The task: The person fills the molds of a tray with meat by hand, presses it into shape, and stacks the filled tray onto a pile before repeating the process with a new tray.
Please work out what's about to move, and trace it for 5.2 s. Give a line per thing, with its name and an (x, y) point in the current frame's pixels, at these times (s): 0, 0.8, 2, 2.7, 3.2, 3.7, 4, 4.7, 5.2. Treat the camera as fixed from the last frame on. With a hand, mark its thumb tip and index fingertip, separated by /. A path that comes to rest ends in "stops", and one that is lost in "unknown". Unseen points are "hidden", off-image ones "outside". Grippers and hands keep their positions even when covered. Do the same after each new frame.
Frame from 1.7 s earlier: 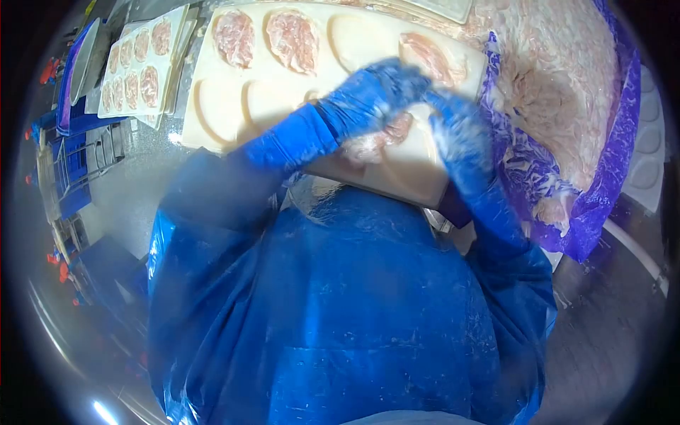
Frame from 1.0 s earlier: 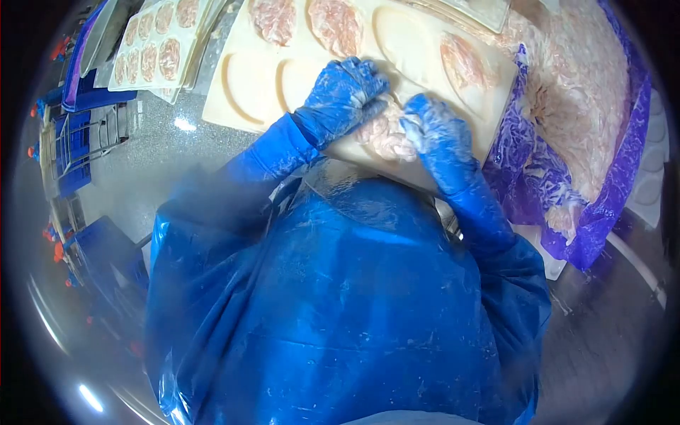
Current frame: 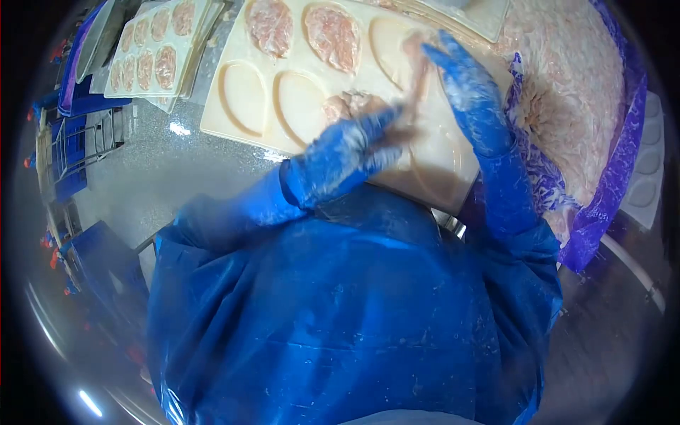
raw chicken slice: (415, 69) (401, 69) (389, 48) (400, 55) stops
raw chicken slice: hidden hidden hidden (376, 132) (390, 113) (442, 160) (443, 163) (434, 159) (434, 159)
raw chicken slice: hidden hidden hidden hidden (351, 151) (351, 151) (351, 151) (336, 143) (333, 120)
left hand: (397, 148)/(406, 110) (376, 58)/(399, 46) (321, 90)/(322, 66) (370, 122)/(374, 103) (381, 110)/(388, 100) (399, 164)/(427, 155) (416, 166)/(446, 147) (326, 113)/(329, 107) (340, 122)/(352, 94)
right hand: (444, 70)/(424, 50) (411, 80)/(407, 63) (378, 66)/(386, 25) (382, 131)/(388, 116) (415, 125)/(414, 115) (466, 190)/(462, 165) (449, 199)/(453, 173) (361, 138)/(364, 126) (371, 130)/(361, 116)

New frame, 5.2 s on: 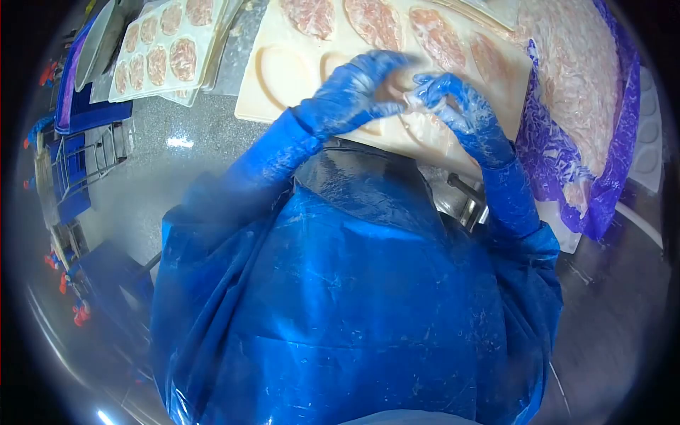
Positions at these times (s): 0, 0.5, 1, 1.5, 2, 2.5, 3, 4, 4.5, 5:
raw chicken slice: (406, 93) (437, 110) (426, 110) (434, 119) (422, 109) stops
raw chicken slice: (576, 193) (576, 193) (576, 193) (576, 193) (575, 190) (482, 80) (343, 88) (352, 89) (359, 93) (349, 78)
left hand: (400, 99)/(412, 73) (409, 121)/(428, 108) (396, 111)/(416, 99) (414, 117)/(442, 81) (413, 110)/(438, 78) (342, 62)/(345, 32) (312, 83)/(323, 70) (337, 87)/(354, 60) (355, 91)/(363, 50) (403, 140)/(426, 93)
right hand: (432, 106)/(423, 93) (461, 95)/(453, 78) (413, 166)/(411, 138) (537, 164)/(544, 156) (568, 191)/(570, 185) (491, 132)/(486, 114) (366, 104)/(363, 94) (374, 72)/(372, 57) (372, 145)/(372, 108) (503, 108)/(504, 90)

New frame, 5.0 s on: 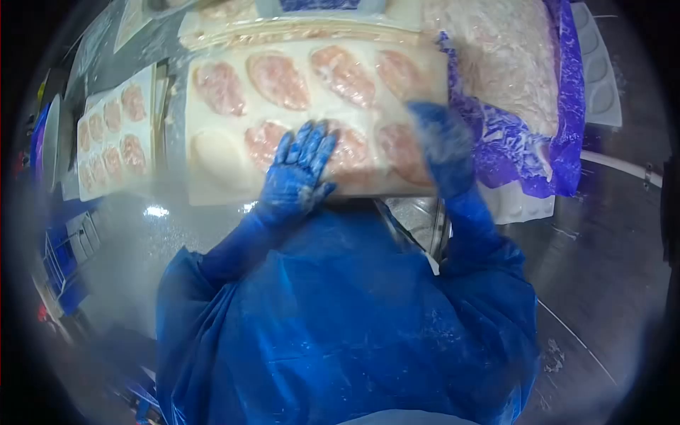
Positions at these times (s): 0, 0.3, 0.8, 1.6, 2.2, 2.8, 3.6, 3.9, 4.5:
raw chicken slice: hidden hidden (482, 63) (224, 159) (232, 172) (219, 162) stops
small chicken scrap: hidden hidden hidden hidden hidden hidden hidden outside (339, 5)
left hand: (334, 186)/(339, 138) (333, 182)/(339, 134) (326, 166)/(329, 131) (185, 170)/(180, 148) (221, 190)/(225, 168) (209, 180)/(200, 150) outside outside outside
right hand: (419, 123)/(415, 104) (471, 51)/(475, 42) (493, 75)/(490, 55) (244, 160)/(235, 152) (238, 186)/(227, 170) (253, 200)/(236, 174) (350, 141)/(338, 123) (389, 121)/(379, 113) (398, 46)/(377, 25)

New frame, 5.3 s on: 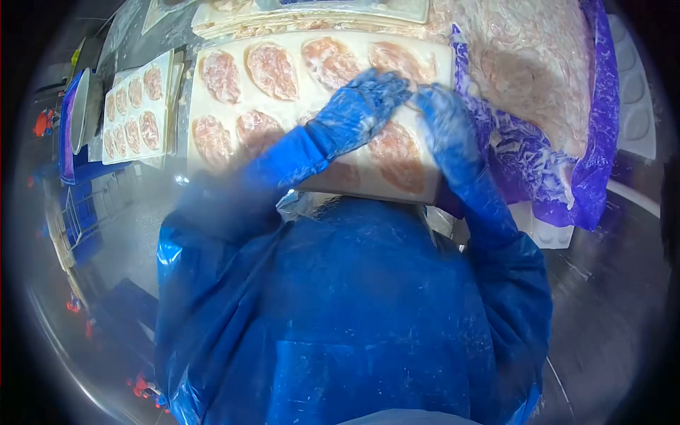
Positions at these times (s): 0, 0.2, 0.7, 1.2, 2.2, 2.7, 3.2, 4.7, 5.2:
white eight-cavity mold tray: (304, 108) (304, 108) (304, 108) (304, 108) (304, 108) (304, 108) (304, 108) (297, 107) (274, 10)
small chicken scrap: (414, 93) (415, 94) (404, 80) (406, 81) (410, 84) (391, 79) stops
left hand: (390, 113)/(409, 87) (403, 130)/(415, 90) (402, 99)/(403, 55) (323, 123)/(323, 82) (405, 102)/(400, 56) (412, 136)/(413, 86) (227, 140)/(202, 117) (184, 156)/(181, 140) (138, 99)/(147, 71)
right hand: (441, 106)/(442, 86) (424, 100)/(427, 69) (419, 134)/(417, 91) (378, 95)/(373, 52) (420, 148)/(429, 105) (441, 83)/(446, 53) (429, 63)/(430, 43) (491, 58)/(457, 58) (492, 31)/(458, 22)

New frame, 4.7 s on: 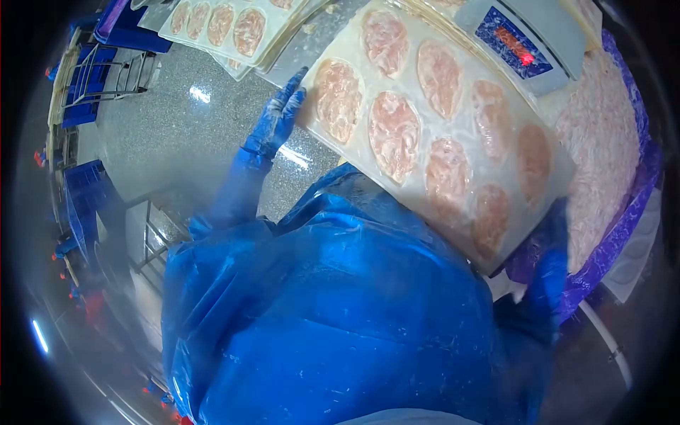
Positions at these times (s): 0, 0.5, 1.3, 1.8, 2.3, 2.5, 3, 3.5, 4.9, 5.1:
white eight-cavity mold tray: (444, 130) (494, 50) outside outside (237, 3) stops
handful of raw chicken: hidden hidden hidden hidden hidden hidden (546, 194) (566, 178) (416, 140) (416, 140)
raw chicken slice: hidden hidden hidden hidden hidden hidden hidden hidden (417, 103) (412, 64)
left hand: (301, 88)/(301, 68) outside unknown
right hand: (576, 193)/(556, 174) (587, 176)/(571, 150) unknown

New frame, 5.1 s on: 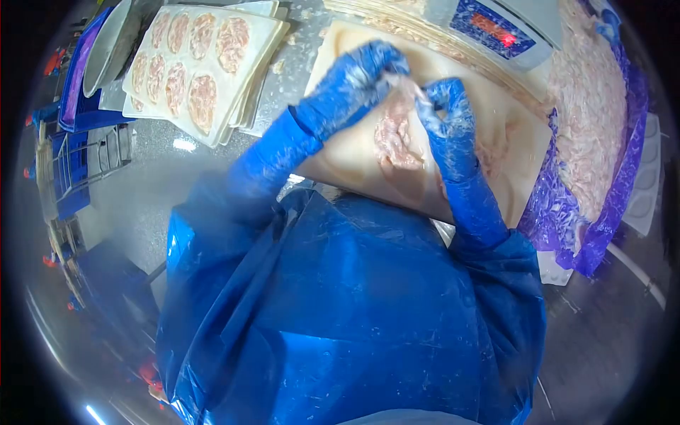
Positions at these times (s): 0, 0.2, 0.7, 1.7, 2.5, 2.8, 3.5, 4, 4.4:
raw chicken slice: (404, 91) (365, 77) (357, 77) (357, 61) stops
raw chicken slice: hidden hidden hidden hidden (429, 151) (435, 122) (420, 104) (419, 91) (439, 98)
left hand: (390, 85)/(406, 69) (326, 52)/(343, 39) (346, 74)/(355, 62) (389, 85)/(382, 43) (418, 154)/(424, 134) (414, 113)/(421, 100) (401, 117)/(418, 103) (401, 121)/(415, 101) (406, 114)/(416, 93)
right hand: (415, 103)/(422, 94) (391, 99)/(392, 84) (366, 87)/(369, 76) (422, 118)/(426, 88) (432, 165)/(439, 145) (460, 132)/(457, 122) (422, 103)/(425, 92) (423, 109)/(428, 102) (477, 71)/(480, 65)

